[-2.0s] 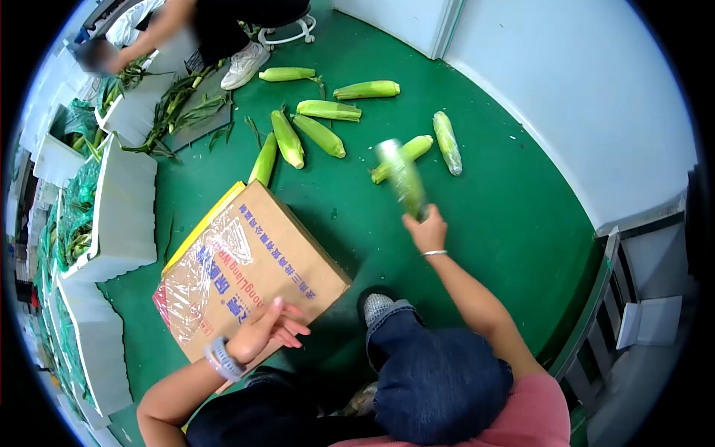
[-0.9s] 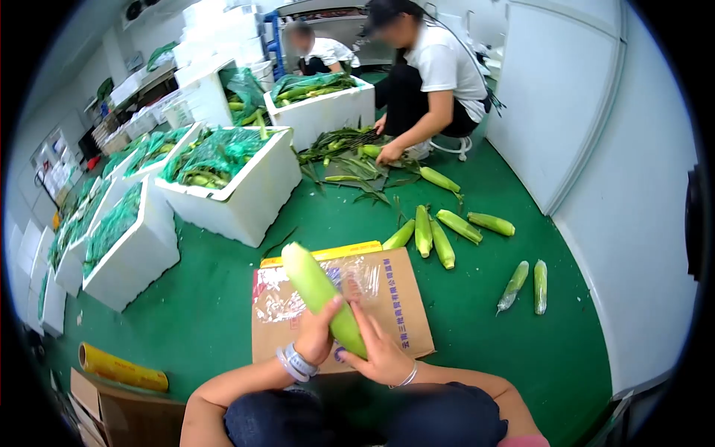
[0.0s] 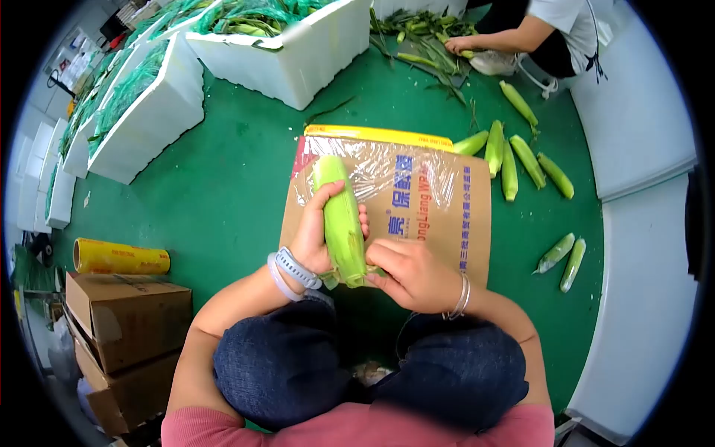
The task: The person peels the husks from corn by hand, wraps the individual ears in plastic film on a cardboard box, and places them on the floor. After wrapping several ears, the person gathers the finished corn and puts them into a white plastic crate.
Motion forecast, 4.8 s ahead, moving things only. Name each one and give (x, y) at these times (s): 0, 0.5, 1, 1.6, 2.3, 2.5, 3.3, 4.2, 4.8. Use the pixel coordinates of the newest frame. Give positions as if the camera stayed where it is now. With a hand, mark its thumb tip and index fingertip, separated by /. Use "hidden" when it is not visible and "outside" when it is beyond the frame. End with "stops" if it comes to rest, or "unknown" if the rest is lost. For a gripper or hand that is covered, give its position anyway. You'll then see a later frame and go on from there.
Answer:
ear of corn: (340, 221) (380, 236) (240, 216) (243, 238) (246, 244) (245, 244) (297, 238) (291, 217) (400, 142)
left hand: (340, 181)/(361, 206) (375, 191)/(411, 220) (218, 201)/(242, 189) (233, 218)/(254, 212) (231, 222)/(255, 218) (226, 221)/(252, 220) (296, 188)/(343, 189) (277, 185)/(296, 187) (382, 159)/(396, 126)
right hand: (370, 277)/(373, 263) (413, 258)/(397, 265) (252, 201)/(257, 205) (244, 229)/(252, 233) (252, 241)/(256, 238) (255, 245)/(256, 239) (338, 247)/(321, 246) (337, 273)/(332, 254) (444, 206)/(449, 213)

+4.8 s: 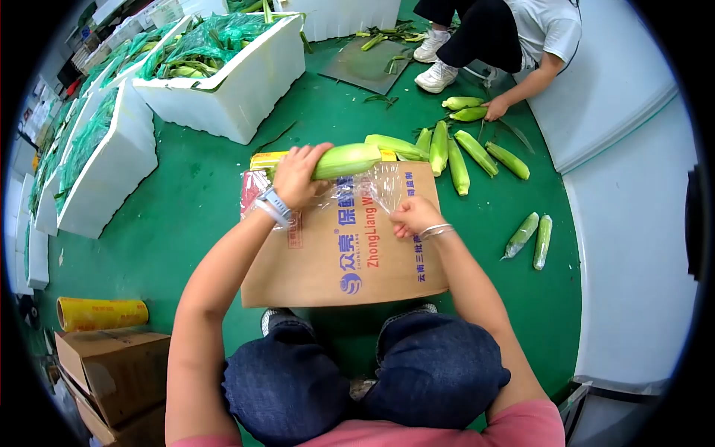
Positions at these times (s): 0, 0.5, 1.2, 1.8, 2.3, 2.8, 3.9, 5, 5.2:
ear of corn: (333, 162) (340, 182) (337, 293) (359, 192) (276, 300) (278, 246) (420, 243) (470, 248) (470, 248)
left hand: (321, 182)/(328, 147) (322, 217)/(317, 194) (316, 309)/(316, 306) (358, 225)/(352, 191) (282, 309)/(303, 307) (254, 230)/(221, 206) (203, 218)/(209, 220) (268, 176)/(248, 175) (271, 185)/(255, 178)
right hand: (391, 215)/(397, 220) (331, 202)/(327, 169) (347, 303)/(334, 279) (366, 170)/(368, 161) (362, 189)/(366, 172) (310, 309)/(313, 303) (429, 294)/(434, 291) (468, 233)/(480, 222) (476, 199)/(490, 192)

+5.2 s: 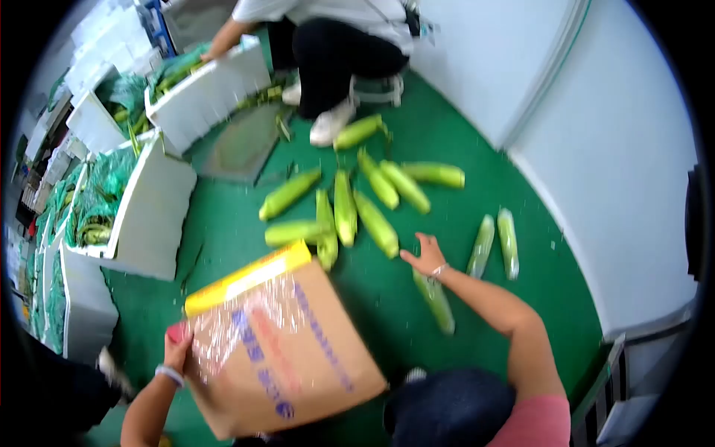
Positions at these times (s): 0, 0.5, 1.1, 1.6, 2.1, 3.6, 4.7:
brown cardboard box with blue print: (279, 349) (271, 348) (260, 350) (267, 356) (275, 355) (307, 351) (299, 348)
ear of corn: (357, 132) (357, 132) (357, 132) (357, 132) (357, 132) (357, 132) (283, 173)
ear of corn: (345, 208) (345, 208) (345, 208) (268, 226) (237, 223) stops
ear of corn: (375, 223) (375, 223) (375, 223) (375, 223) (359, 193) hidden hidden
ear of corn: (404, 187) (376, 177) (254, 211) (177, 270) stops
ear of corn: (378, 179) (388, 170) (262, 196) (191, 251) stops
ear of corn: (289, 193) (289, 193) (233, 243) (151, 321) stops
ear of corn: hidden hidden hidden hidden hidden (399, 172) (233, 226)
left hand: (190, 334)/(179, 327) (194, 338)/(177, 336) (193, 337)/(175, 334) (192, 335)/(177, 333) (202, 331)/(183, 325) (213, 332)/(190, 321) (219, 329)/(196, 319)
right hand: (402, 254)/(419, 233) (377, 195)/(402, 169) (268, 224)/(268, 188) (277, 229)/(277, 201) (375, 213)/(385, 179) (408, 201)/(414, 181) (277, 190)/(268, 167)

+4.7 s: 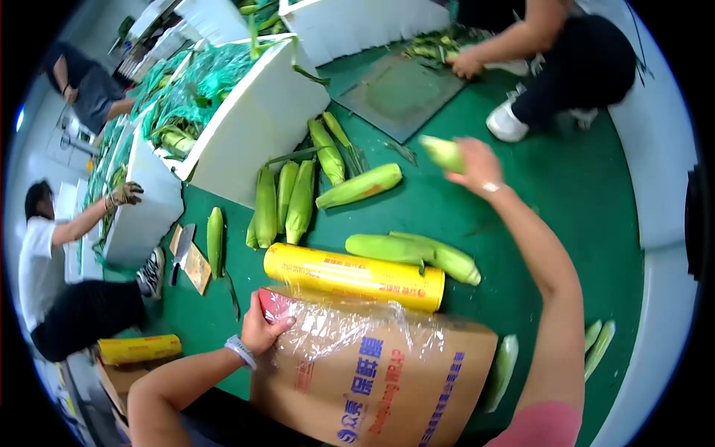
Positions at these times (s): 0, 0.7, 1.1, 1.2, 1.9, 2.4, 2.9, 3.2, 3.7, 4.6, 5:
brown cardboard box with blue print: (369, 374) (375, 364) (371, 362) stops
ear of corn: (445, 258) (411, 243) (298, 210) (261, 197) (281, 414) outside outside outside outside outside outside
ear of corn: (446, 154) (225, 269) stops
ear of corn: (388, 248) (359, 239) (278, 228) (292, 243) stops
left hand: (291, 321)/(268, 295) (291, 324)/(266, 295) (290, 323)/(266, 295) (290, 322)/(266, 295) (269, 399)/(262, 357) outside outside outside outside outside unknown
right hand: (435, 180)/(437, 146) (389, 254)/(403, 223) (273, 213)/(290, 186) (245, 199)/(266, 187) outside/(299, 421) unknown

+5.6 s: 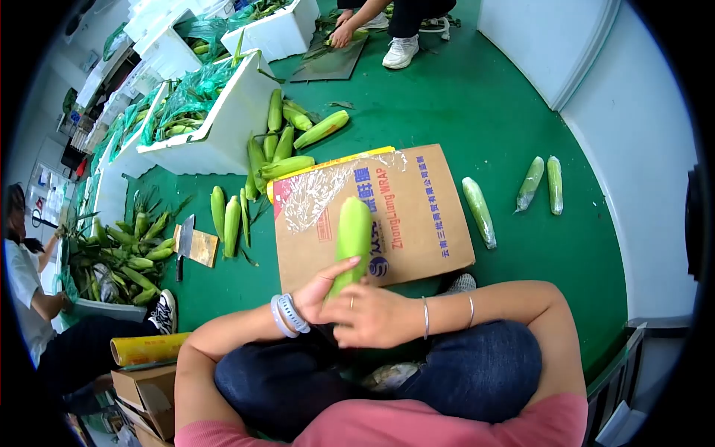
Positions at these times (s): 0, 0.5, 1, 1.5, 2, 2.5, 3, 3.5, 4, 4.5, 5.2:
ear of corn: (351, 248) (338, 152) (342, 188) (320, 182) (361, 295) (359, 205) (350, 338) (292, 251) (344, 264) (521, 174) (512, 192)
left hand: (348, 254)/(364, 267) (328, 183)/(313, 156) (340, 219)/(335, 184) (296, 229)/(291, 228) (352, 289)/(345, 294) (375, 234)/(365, 186) (332, 346)/(348, 338) (259, 226)/(289, 210) (312, 220)/(329, 232) (234, 245)/(222, 247) (218, 233)/(233, 225)
right hand: (346, 337)/(347, 325) (395, 171)/(403, 179) (367, 149)/(359, 150) (356, 189)/(335, 161) (372, 296)/(350, 275) (369, 162)/(366, 156) (380, 179)/(376, 171) (324, 296)/(312, 285) (374, 203)/(370, 191) (522, 201)/(539, 200) (492, 173)/(494, 164)

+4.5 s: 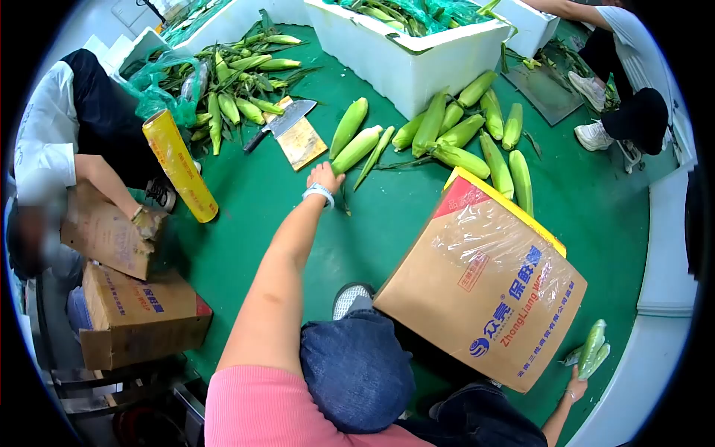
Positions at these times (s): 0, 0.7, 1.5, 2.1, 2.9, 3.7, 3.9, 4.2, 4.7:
ear of corn: (592, 348) (578, 356) (559, 367) stops
ear of corn: (355, 150) (369, 158) (508, 306) (487, 338) (443, 258) (501, 233) (432, 187) (395, 203) (309, 271)
strip of corn husk: hidden hidden hidden hidden hidden (517, 361) (511, 391) (460, 388) (468, 333)
left hand: (343, 175)/(327, 166) (374, 185)/(395, 189) (532, 361)/(545, 354) (540, 339)/(543, 357) (501, 277)/(498, 268) (556, 241)/(557, 245) (470, 187)/(483, 193) (400, 191)/(432, 196) (287, 257)/(307, 261)
right hand: (574, 366)/(581, 374) (586, 336)/(592, 330) (524, 392)/(539, 384) (559, 389)/(548, 388) (533, 350)/(538, 345) (518, 359)/(497, 360) (497, 401)/(490, 401) (461, 403)/(460, 389) (510, 255)/(510, 253)

